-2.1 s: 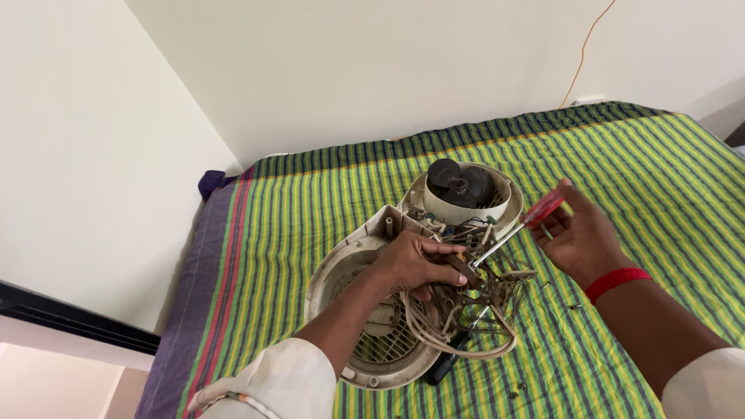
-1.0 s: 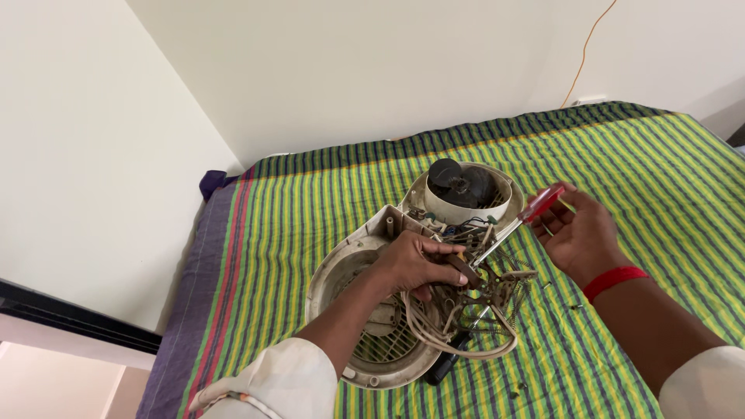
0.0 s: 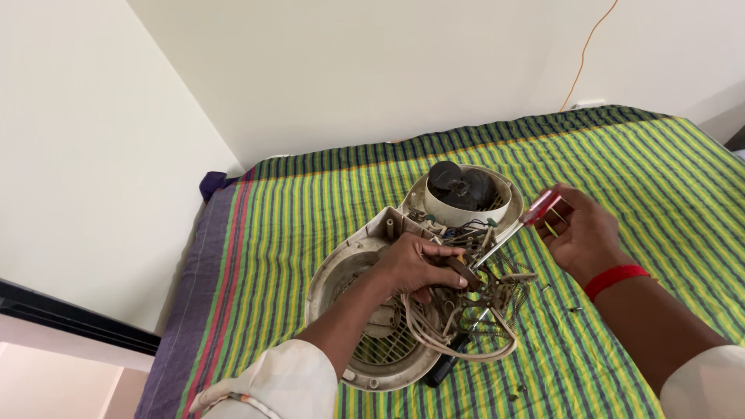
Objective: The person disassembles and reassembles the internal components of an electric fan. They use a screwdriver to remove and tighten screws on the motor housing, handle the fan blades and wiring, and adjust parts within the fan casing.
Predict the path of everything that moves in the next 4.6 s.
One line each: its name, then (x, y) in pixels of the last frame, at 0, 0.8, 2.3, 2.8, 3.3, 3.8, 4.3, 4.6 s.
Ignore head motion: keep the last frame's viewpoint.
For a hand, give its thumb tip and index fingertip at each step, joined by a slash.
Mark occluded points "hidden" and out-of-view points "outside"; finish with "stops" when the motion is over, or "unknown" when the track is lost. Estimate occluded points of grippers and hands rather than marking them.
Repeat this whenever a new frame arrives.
red-handled screwdriver: (520, 225) (525, 226) (522, 224) (522, 227) (523, 227) (520, 226) (525, 227) (576, 242)
right hand: (561, 191)/(559, 190) (565, 184)/(566, 182) (561, 183)/(563, 183) (559, 189)/(558, 193) (562, 197)/(559, 194) (561, 197)/(557, 193) (565, 196)/(567, 192) (611, 211)/(591, 215)

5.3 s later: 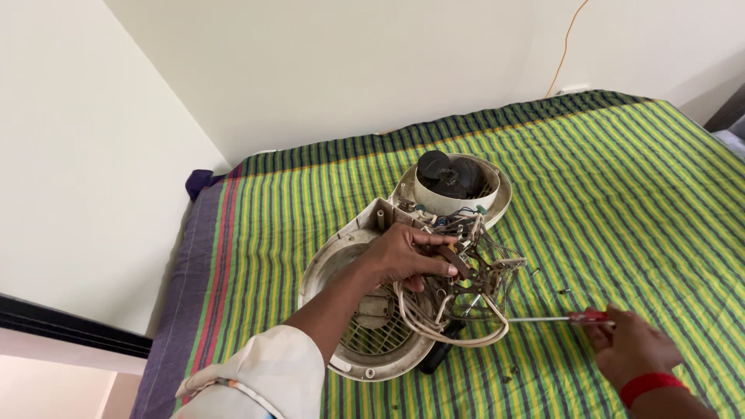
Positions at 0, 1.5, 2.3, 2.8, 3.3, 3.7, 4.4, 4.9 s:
red-handled screwdriver: (566, 319) (546, 333) stops
small metal fan motor with bracket: (456, 262) (455, 263) (453, 257) stops
left hand: (449, 273)/(451, 242) (448, 275)/(451, 242) (445, 270)/(444, 240) (449, 258)/(439, 227) (459, 263)/(445, 235) (454, 255)/(433, 244) (446, 256)/(435, 251) (426, 250)/(426, 254)
right hand: (612, 308)/(611, 308) (467, 263)/(465, 252) (454, 280)/(448, 241) (454, 266)/(447, 234) (464, 268)/(460, 238) (457, 258)/(459, 235) (458, 259)/(462, 236) (460, 267)/(466, 238)

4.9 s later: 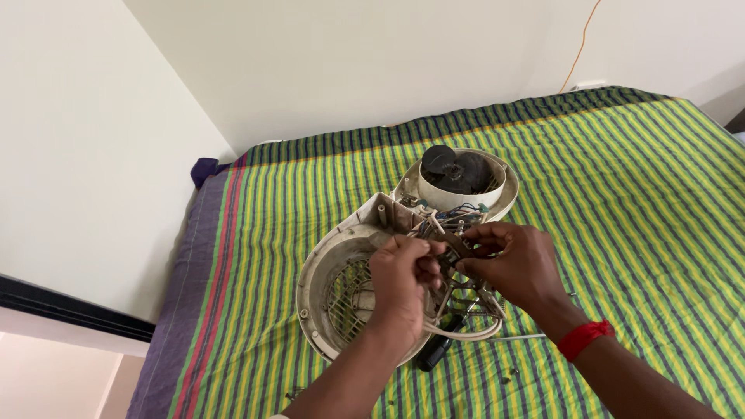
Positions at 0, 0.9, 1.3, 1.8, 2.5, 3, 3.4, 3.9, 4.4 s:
small metal nut: hidden (455, 308) (449, 299) (427, 299) hidden hidden hidden hidden hidden
left hand: (428, 246)/(428, 250) (380, 239)/(491, 213) (361, 232)/(486, 206) (353, 229)/(439, 211) (369, 371)/(372, 397) (350, 372)/(362, 384) (350, 369)/(362, 382) (427, 341)/(411, 338) (471, 271)/(439, 235)
right hand: (463, 265)/(470, 235) (490, 238)/(493, 257) (482, 256)/(497, 256) (478, 260)/(478, 242) (467, 263)/(472, 233) stops

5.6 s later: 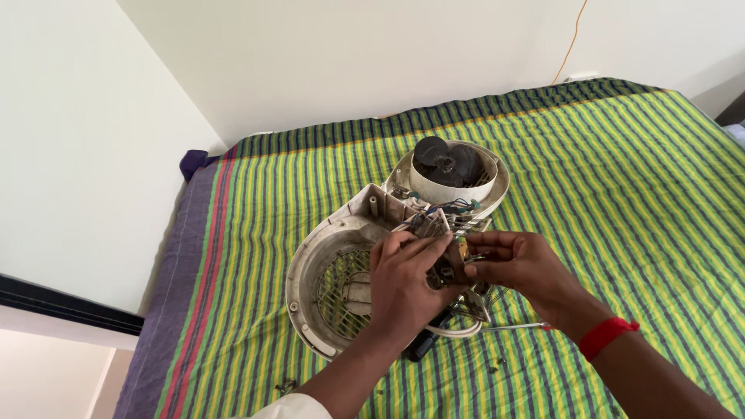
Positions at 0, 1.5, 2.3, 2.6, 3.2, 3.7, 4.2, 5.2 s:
left hand: (470, 287)/(450, 234) (457, 300)/(448, 245) (459, 295)/(446, 244) (460, 304)/(448, 247) stops
right hand: (470, 271)/(468, 244) (458, 289)/(456, 250) (457, 288)/(458, 260) (462, 281)/(461, 259) (472, 277)/(466, 259) (471, 283)/(464, 255) (469, 279)/(463, 249) (477, 276)/(473, 249)

